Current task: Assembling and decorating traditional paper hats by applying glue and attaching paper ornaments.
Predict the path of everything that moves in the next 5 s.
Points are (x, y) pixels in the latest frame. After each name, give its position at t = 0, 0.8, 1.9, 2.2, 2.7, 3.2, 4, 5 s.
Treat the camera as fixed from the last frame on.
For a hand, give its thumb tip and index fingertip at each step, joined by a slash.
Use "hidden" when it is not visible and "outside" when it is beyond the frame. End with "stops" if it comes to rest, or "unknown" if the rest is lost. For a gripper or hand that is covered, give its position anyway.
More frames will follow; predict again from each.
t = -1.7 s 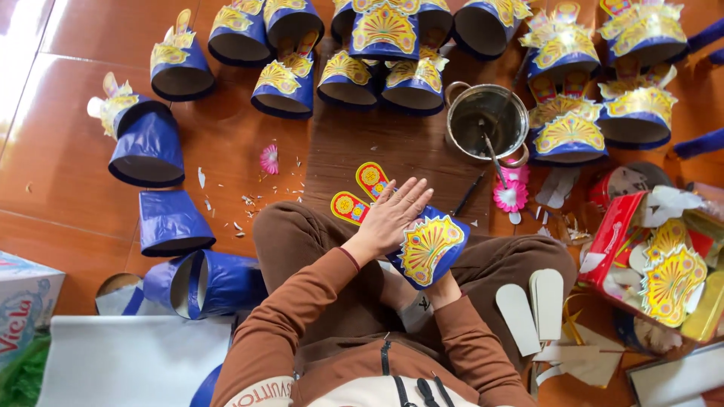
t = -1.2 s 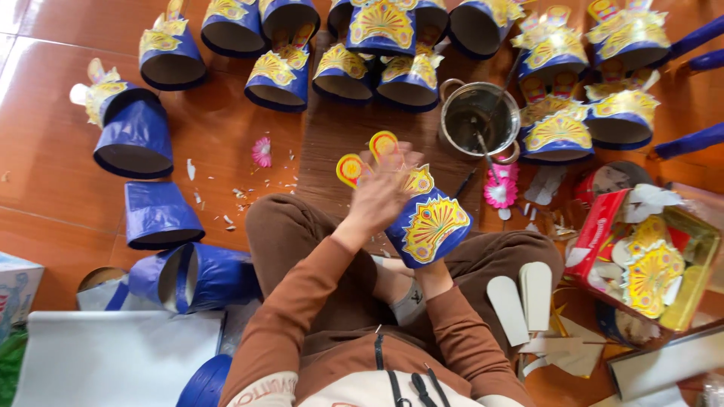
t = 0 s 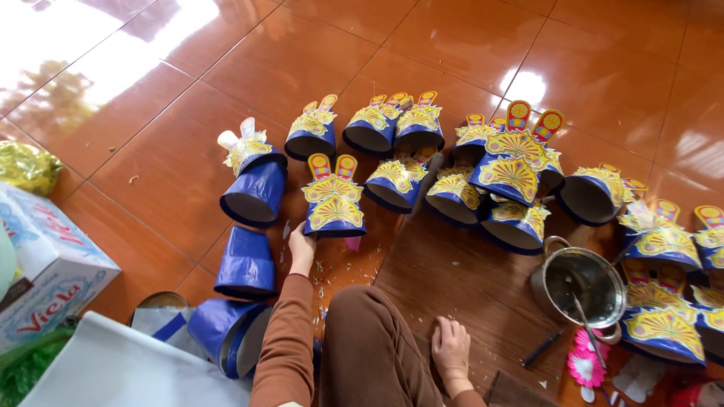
decorated blue paper hat: (334, 209) (336, 181) (340, 173) stops
blue paper hat: (255, 194) (255, 194) (259, 192) (377, 255) (486, 356) (487, 357) (465, 341) (467, 342)
glue applicator stick: (588, 328) (588, 328) (588, 328) (588, 328) (588, 328) (584, 317) (539, 313) (527, 363)
left hand: (317, 228)/(312, 219) (318, 190)/(319, 186) (260, 204)/(259, 219) (347, 251)/(334, 234) (429, 327)/(443, 312) (442, 386)/(464, 337) (427, 356)/(444, 326) (433, 352)/(445, 331)
right hand: (438, 327)/(438, 317) (435, 328)/(436, 318) (434, 329)/(435, 317) (433, 322)/(447, 296) (516, 336)/(516, 335) (582, 325)/(583, 329) (547, 347)/(539, 334) (555, 385)/(544, 376)

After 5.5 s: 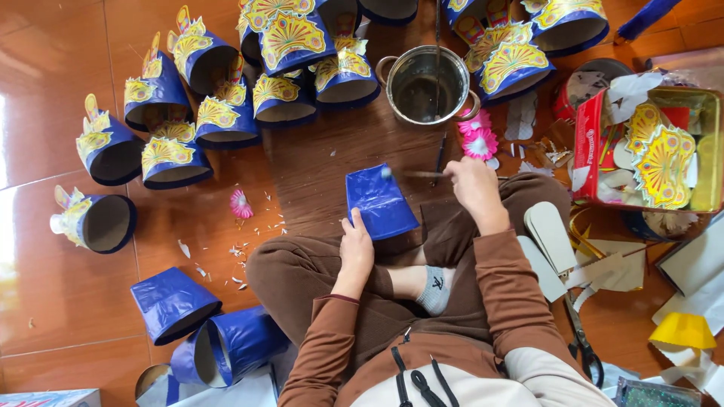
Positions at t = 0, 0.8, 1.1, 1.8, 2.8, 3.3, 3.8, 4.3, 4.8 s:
blue paper hat: (380, 202) (376, 208) (377, 207) (385, 208) (389, 215) stops
glue applicator stick: (423, 174) (444, 114) stops
red and yellow paper wing ornament: hidden hidden hidden (561, 221) (408, 245) (345, 176) (348, 165) stops
red and yellow paper wing ornament: hidden hidden hidden (554, 223) (414, 241) (383, 163) stops
left hand: (356, 233)/(353, 211) (355, 246)/(351, 216) (373, 246)/(355, 210) (380, 249)/(367, 215) (421, 252)/(409, 220) (350, 171)/(345, 171) (358, 164)/(353, 164) (361, 173)/(353, 171) (364, 174)/(356, 174)
right hand: (457, 178)/(448, 177) (456, 135)/(461, 117) (551, 160)/(565, 172) (545, 238)/(568, 208) (418, 250)/(418, 259) (386, 166)/(389, 166) (381, 168)/(384, 164) stops

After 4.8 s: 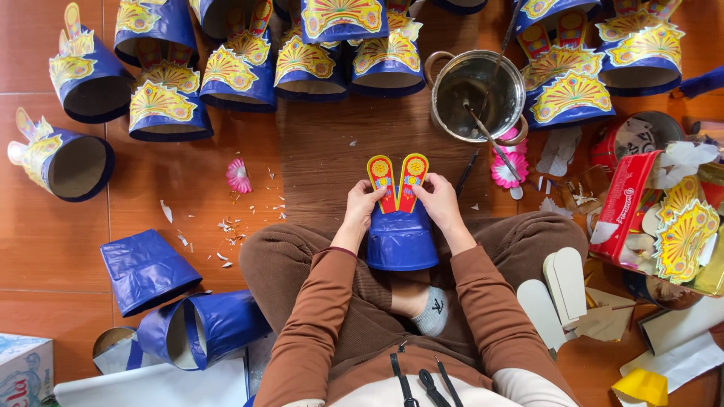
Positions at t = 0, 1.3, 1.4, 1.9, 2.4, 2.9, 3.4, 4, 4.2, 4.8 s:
glue applicator stick: (492, 142) (492, 142) (492, 142) (492, 142) (492, 142) (492, 142) (457, 139) (402, 192) (410, 184) (397, 192)
red and yellow paper wing ornament: (382, 182) (399, 187) stops
yellow paper fan ornament: hidden (720, 246) (714, 234) outside (614, 197) (390, 184) (382, 178) (381, 180) (371, 180) (367, 178)
left hand: (394, 187)/(384, 182) (395, 195)/(371, 183) (382, 191)/(371, 182) (377, 191)/(371, 182) (405, 199)/(403, 197) (384, 185)/(388, 174) (374, 180)/(376, 171) (373, 185)/(370, 165) (365, 183)/(360, 161) (362, 180)/(354, 157)
right hand: (412, 186)/(416, 182) (651, 223)/(665, 227) (676, 240)/(699, 242) (713, 265)/(709, 261) (611, 207)/(617, 205) (437, 181)/(442, 177) (452, 183)/(460, 162) (427, 229)/(418, 215) (433, 222)/(425, 208) (424, 222)/(417, 213)

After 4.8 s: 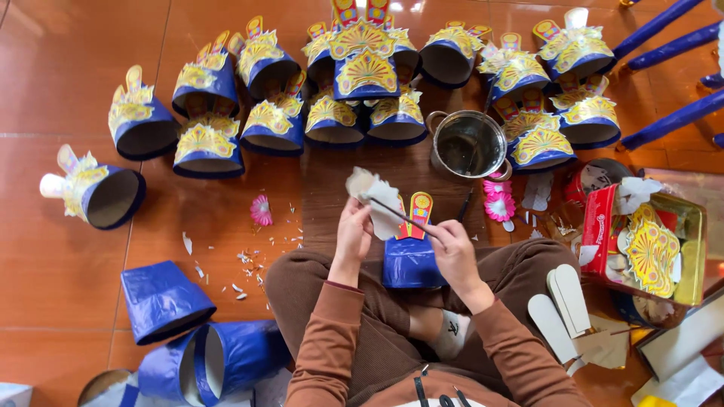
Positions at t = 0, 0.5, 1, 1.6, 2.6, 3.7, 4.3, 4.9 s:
glue applicator stick: (400, 216) (431, 203) (451, 168) (466, 175) stops
yellow paper fan ornament: (374, 201) (369, 198) (377, 203) (404, 214) (405, 232) (410, 231) (414, 236) (414, 236)
left hand: (371, 203)/(363, 184) (367, 202)/(363, 184) (372, 207)/(368, 189) (391, 208)/(398, 202) (392, 234)/(380, 233) (389, 247)/(404, 243) (386, 256)/(402, 248) (387, 259)/(398, 253)
right hand: (428, 235)/(422, 226) (451, 231)/(445, 220) (475, 197)/(468, 188) (418, 215)/(422, 209) (428, 231)/(432, 231) (424, 242)/(421, 222) (549, 230)/(555, 232) (661, 264)/(663, 261)

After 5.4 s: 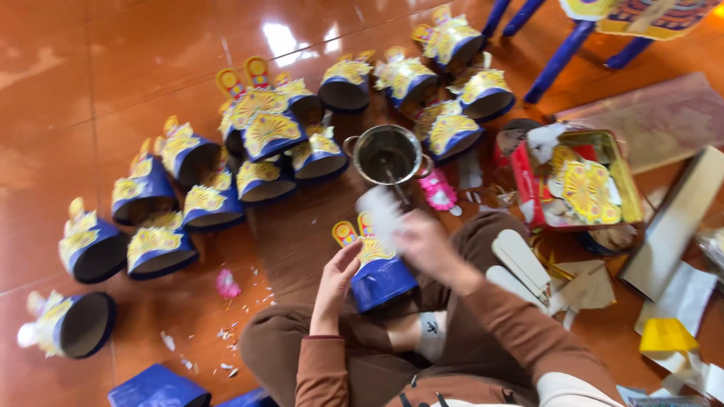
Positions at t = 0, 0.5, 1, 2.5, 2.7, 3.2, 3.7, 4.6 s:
glue applicator stick: (395, 184) (392, 173) (376, 195) (358, 276) (370, 263) (341, 248) (398, 168) (400, 186)
yellow paper fan ornament: (382, 217) (337, 258) (335, 257) (295, 254) (290, 254) (306, 249) (330, 254) (379, 283)
left hand: (364, 260)/(360, 242) (325, 252)/(325, 245) (329, 261)/(320, 246) (292, 265)/(289, 267) (287, 263)/(286, 267) (299, 255)/(294, 248) (324, 256)/(319, 245) (380, 306)/(380, 311)
right hand: (389, 237)/(391, 232) (408, 198)/(398, 186) (391, 223)/(386, 214) (390, 285)/(379, 282) (401, 273)/(390, 270) (381, 251)/(365, 252) (422, 186)/(417, 177) (404, 279)/(408, 276)

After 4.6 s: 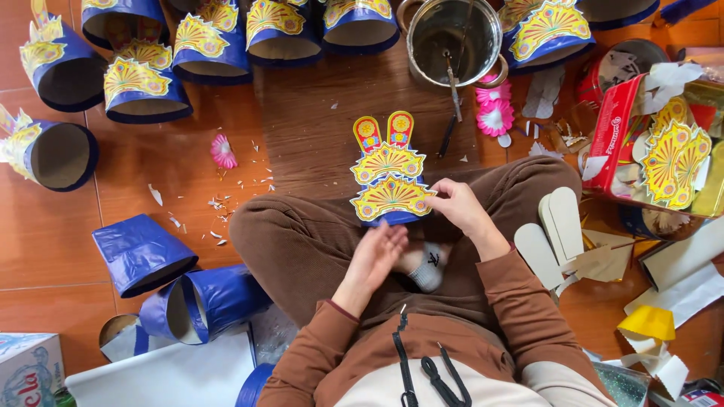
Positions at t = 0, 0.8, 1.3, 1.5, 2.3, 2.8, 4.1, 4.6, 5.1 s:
blue paper hat: (391, 198) (394, 192) (386, 182) (389, 184) (283, 154) (142, 176) (114, 177) stops
plain blue paper hat base: (143, 254) (143, 254) (143, 254) (143, 254) (143, 254) (143, 254) (138, 253) (133, 254) (325, 139)
yellow paper fan ornament: (393, 199) (397, 196) (388, 198) (389, 200) (295, 172) (295, 172) hidden hidden hidden
left hand: (388, 224)/(386, 229) (370, 190)/(375, 192) (359, 191)/(366, 185) (356, 188)/(366, 183) (279, 204)/(282, 194) (148, 197)/(147, 189) (146, 280)/(113, 300) (104, 282)/(117, 273) (293, 195)/(287, 201)
right hand: (423, 202)/(427, 200) (422, 203)/(428, 199) (419, 191)/(428, 171) (421, 194)/(427, 170) (418, 186)/(397, 180) (422, 180)/(409, 180) (398, 192)/(405, 207) (400, 210)/(397, 214) (437, 119)/(440, 123)

